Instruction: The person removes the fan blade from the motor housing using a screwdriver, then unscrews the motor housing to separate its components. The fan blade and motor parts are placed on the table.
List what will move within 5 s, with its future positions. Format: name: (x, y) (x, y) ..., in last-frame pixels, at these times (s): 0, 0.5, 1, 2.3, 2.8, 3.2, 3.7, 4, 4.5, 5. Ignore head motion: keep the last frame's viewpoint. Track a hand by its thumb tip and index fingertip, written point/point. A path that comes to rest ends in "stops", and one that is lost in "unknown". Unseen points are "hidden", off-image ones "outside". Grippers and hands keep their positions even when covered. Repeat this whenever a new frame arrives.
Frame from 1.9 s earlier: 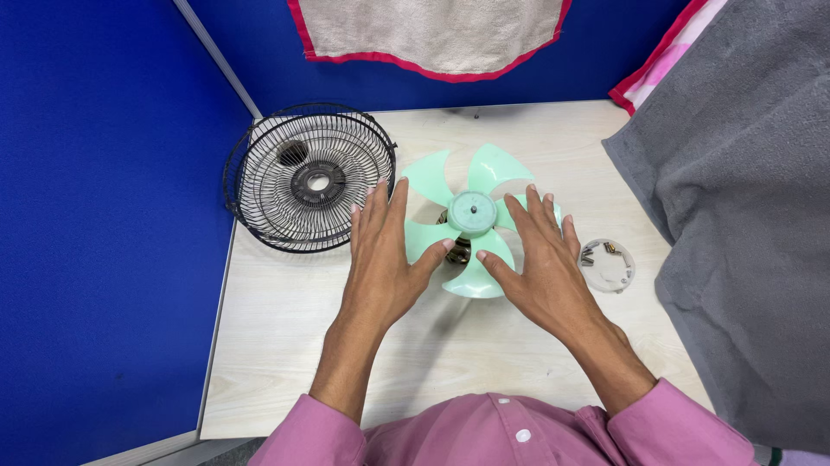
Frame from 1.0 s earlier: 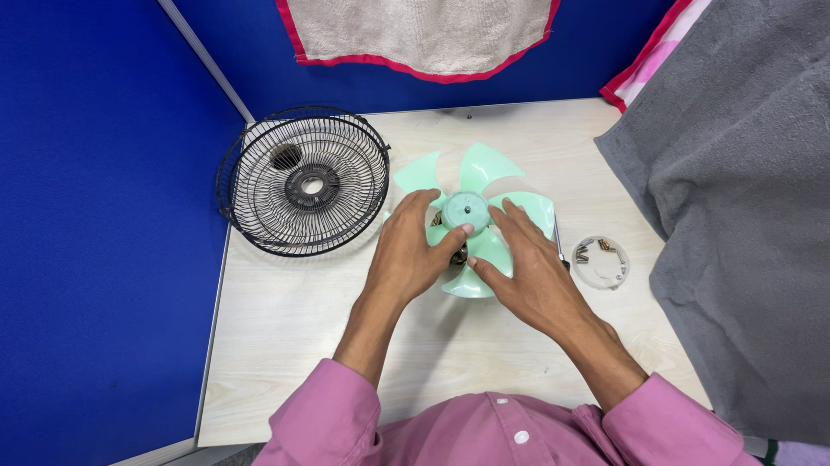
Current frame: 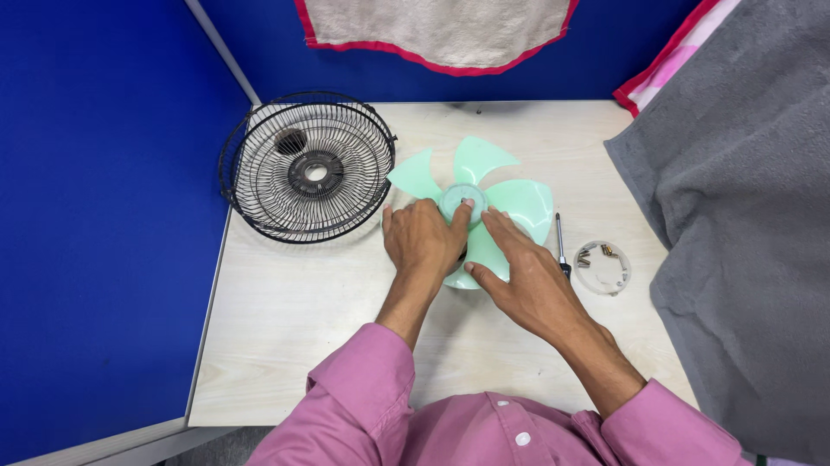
black-handled screwdriver: (564, 264) (561, 266) (559, 267) (525, 247) (551, 230) (563, 258) (556, 241) (547, 278) (536, 283) (504, 291)
left hand: (470, 205)/(441, 232) (471, 206)/(447, 238) (475, 205)/(450, 235) (483, 205)/(443, 205) (464, 202)/(444, 242) (469, 204)/(449, 242) (469, 202)/(450, 243) (469, 201)/(450, 243) (459, 222)/(427, 241) (479, 216)/(439, 202)
right hand: (472, 272)/(488, 215) (509, 236)/(527, 215) (536, 278)/(561, 263) (514, 254)/(513, 267) (544, 239)/(540, 239) (570, 247)/(549, 289) (549, 254)/(551, 271) (552, 280)/(540, 314) (520, 296)/(520, 309) (487, 288)/(485, 288)

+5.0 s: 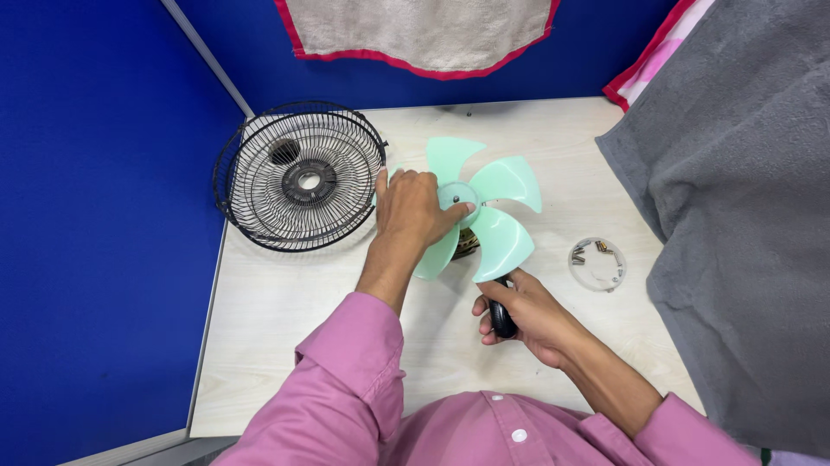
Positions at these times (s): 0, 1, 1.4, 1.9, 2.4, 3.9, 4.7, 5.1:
black-handled screwdriver: (499, 285) (496, 277) (503, 274) (511, 268) (508, 260) (505, 262) (506, 277) (510, 267)
left hand: (473, 211)/(433, 199) (458, 185)/(438, 224) (460, 187)/(439, 227) (465, 190)/(439, 227) (466, 190)/(439, 221) (472, 195)/(446, 224) stops
right hand: (482, 282)/(481, 283) (494, 255)/(479, 273) (505, 247)/(491, 268) (512, 246)/(499, 267) (515, 248)/(505, 272) (511, 245)/(498, 270) (501, 256)/(486, 267) (504, 248)/(497, 272)

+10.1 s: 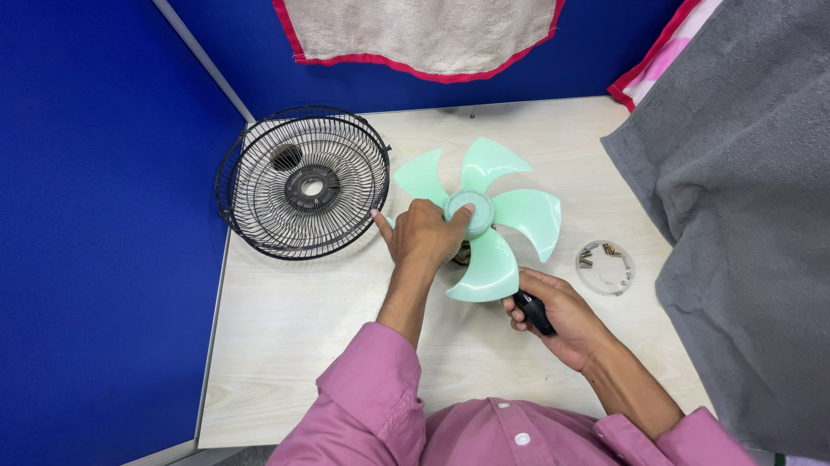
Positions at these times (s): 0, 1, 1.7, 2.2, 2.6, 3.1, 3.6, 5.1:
black-handled screwdriver: (520, 293) (522, 270) (521, 251) (520, 281) (523, 283) (521, 286) (521, 288) (524, 277)
right hand: (515, 271)/(506, 289) (523, 268)/(501, 275) (531, 256)/(524, 281) (520, 263)/(500, 280) (526, 264)/(502, 273) (517, 266)/(505, 283) (518, 269)/(510, 289) (528, 264)/(515, 287)

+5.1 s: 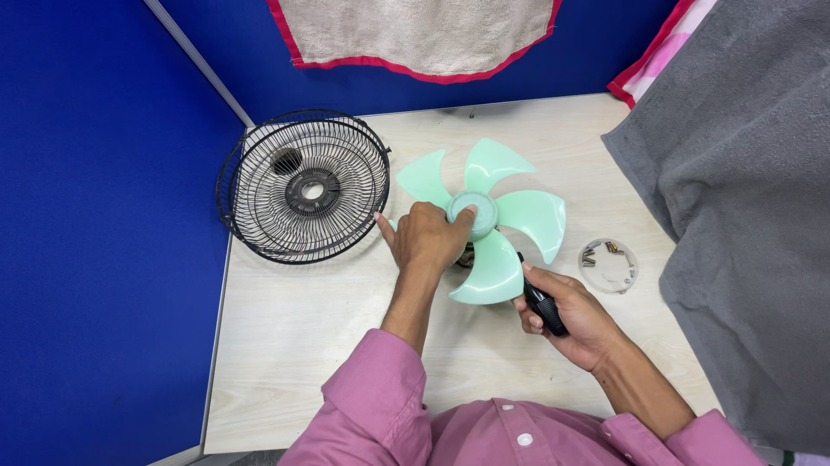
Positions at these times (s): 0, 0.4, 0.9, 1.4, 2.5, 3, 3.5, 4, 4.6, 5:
mint green fan blade: (472, 215) (472, 216) (471, 216) (473, 216) (472, 215) (473, 214) (473, 215) (473, 216) (473, 213) (469, 188)
black-handled screwdriver: (525, 277) (527, 290) (526, 282) (528, 289) (527, 273) (527, 276) (526, 274) (525, 267) (527, 263) (537, 247)
left hand: (474, 212)/(454, 243) (474, 213)/(454, 243) (473, 213)/(455, 244) (476, 214)/(454, 245) (474, 214)/(456, 244) (475, 212)/(455, 243) (476, 213)/(455, 244) (474, 214)/(456, 244) (474, 211)/(456, 243) (468, 185)/(455, 227)
right hand: (529, 263)/(516, 286) (523, 271)/(516, 291) (527, 267)/(517, 286) (528, 268)/(518, 290) (529, 262)/(509, 268) (528, 264)/(515, 274) (528, 265)/(515, 281) (530, 262)/(525, 283) (533, 263)/(526, 280) (545, 249)/(544, 273)

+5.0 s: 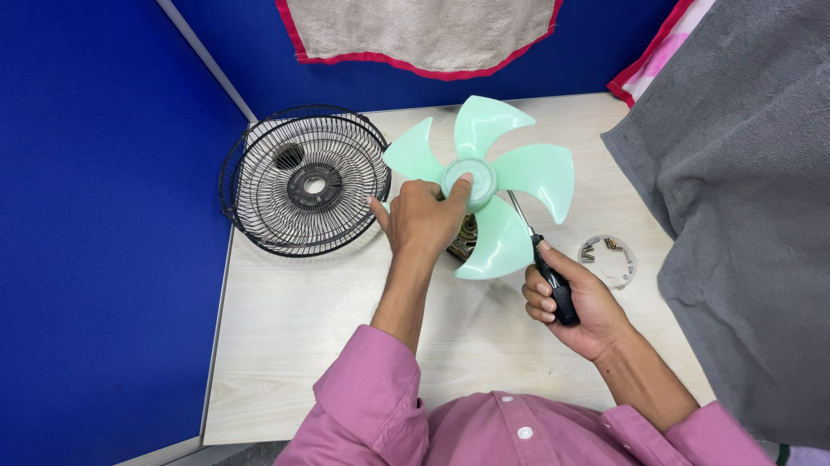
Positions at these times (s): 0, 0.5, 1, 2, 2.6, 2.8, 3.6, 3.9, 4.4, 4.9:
mint green fan blade: (468, 184) (481, 166) (500, 167) (564, 185) (563, 142) stops
black-handled screwdriver: (537, 242) (575, 221) (573, 217) (615, 243) (583, 235) (567, 243) (563, 273) (553, 256) (521, 213) (523, 209)
metal fan motor: (463, 238) (470, 230) (479, 235) (470, 229) (467, 220) (463, 215) (467, 220) (467, 219) (467, 236) (468, 245)
left hand: (468, 180)/(455, 222) (470, 163)/(463, 203) (509, 179)/(482, 202) (478, 235)/(457, 190) (490, 226)/(441, 196) (483, 222)/(438, 197) (476, 219)/(420, 204) (484, 215)/(467, 180) (482, 235)/(463, 207) (486, 244)/(460, 219)
right hand: (545, 243)/(544, 268) (555, 223)/(548, 240) (532, 241)/(538, 241) (582, 236)/(591, 239) (554, 230)/(555, 230) (544, 241)/(542, 245) (555, 295)/(550, 278) (553, 290)/(546, 258) (530, 236)/(533, 220) (542, 221)/(569, 200)

